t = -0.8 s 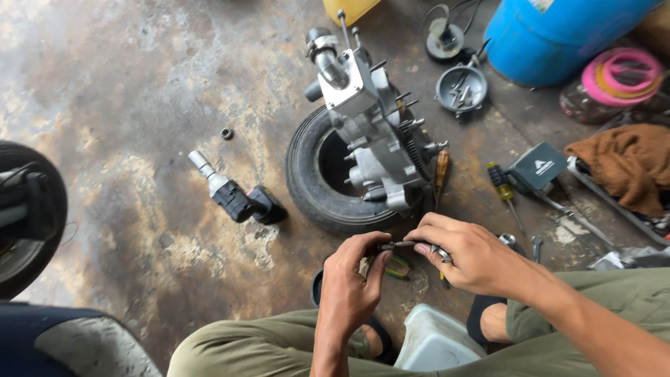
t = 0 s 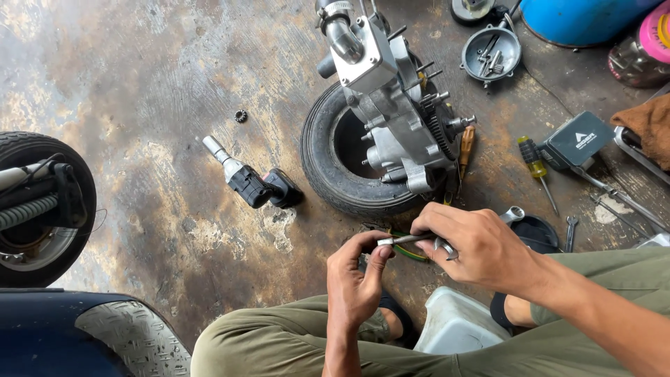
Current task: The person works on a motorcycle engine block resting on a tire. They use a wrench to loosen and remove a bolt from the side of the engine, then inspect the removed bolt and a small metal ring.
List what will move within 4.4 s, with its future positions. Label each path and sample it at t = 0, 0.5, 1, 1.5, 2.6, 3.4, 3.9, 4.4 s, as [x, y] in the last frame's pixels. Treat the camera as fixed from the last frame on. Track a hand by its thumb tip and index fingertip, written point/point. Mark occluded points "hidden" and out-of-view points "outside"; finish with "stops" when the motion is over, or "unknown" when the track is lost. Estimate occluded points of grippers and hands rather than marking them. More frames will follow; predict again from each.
long steel bolt: [408, 239] [403, 239] [405, 245] [408, 241] [422, 237] [418, 240] [414, 239] [409, 239]
small metal sleeve nut: [385, 242] [385, 240] [389, 247] [387, 242] [368, 242] [374, 242] stops
small chrome wrench: [447, 248] [441, 250] [434, 255] [438, 250] [456, 247] stops
left hand: [389, 248]/[387, 237] [388, 247]/[386, 235] [393, 258]/[393, 240] [389, 249]/[390, 236] [362, 251]/[365, 236] [366, 247]/[364, 231] [360, 241]/[366, 236] [356, 238]/[373, 244]
right hand: [424, 246]/[421, 234] [419, 247]/[408, 235] [432, 259]/[418, 239] [424, 252]/[419, 237] [428, 250]/[423, 237] [426, 250]/[420, 239] [426, 251]/[418, 237] [418, 250]/[408, 234]

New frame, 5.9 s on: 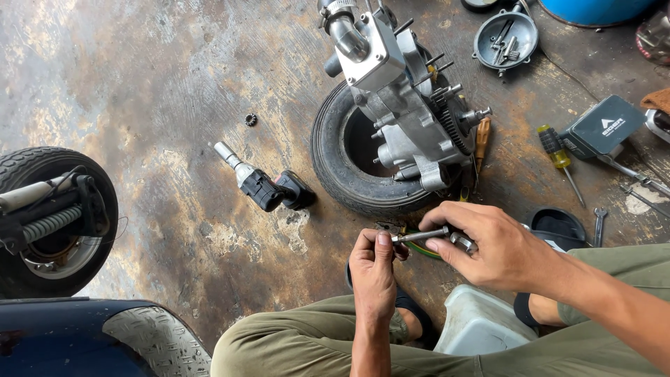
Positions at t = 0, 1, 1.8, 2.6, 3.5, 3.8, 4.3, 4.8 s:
left hand: [383, 235]/[393, 244] [388, 237]/[396, 243] [379, 235]/[398, 236] [391, 237]/[401, 236] [385, 234]/[404, 233] [398, 241]/[400, 227] [395, 239]/[403, 237] [388, 242]/[389, 227]

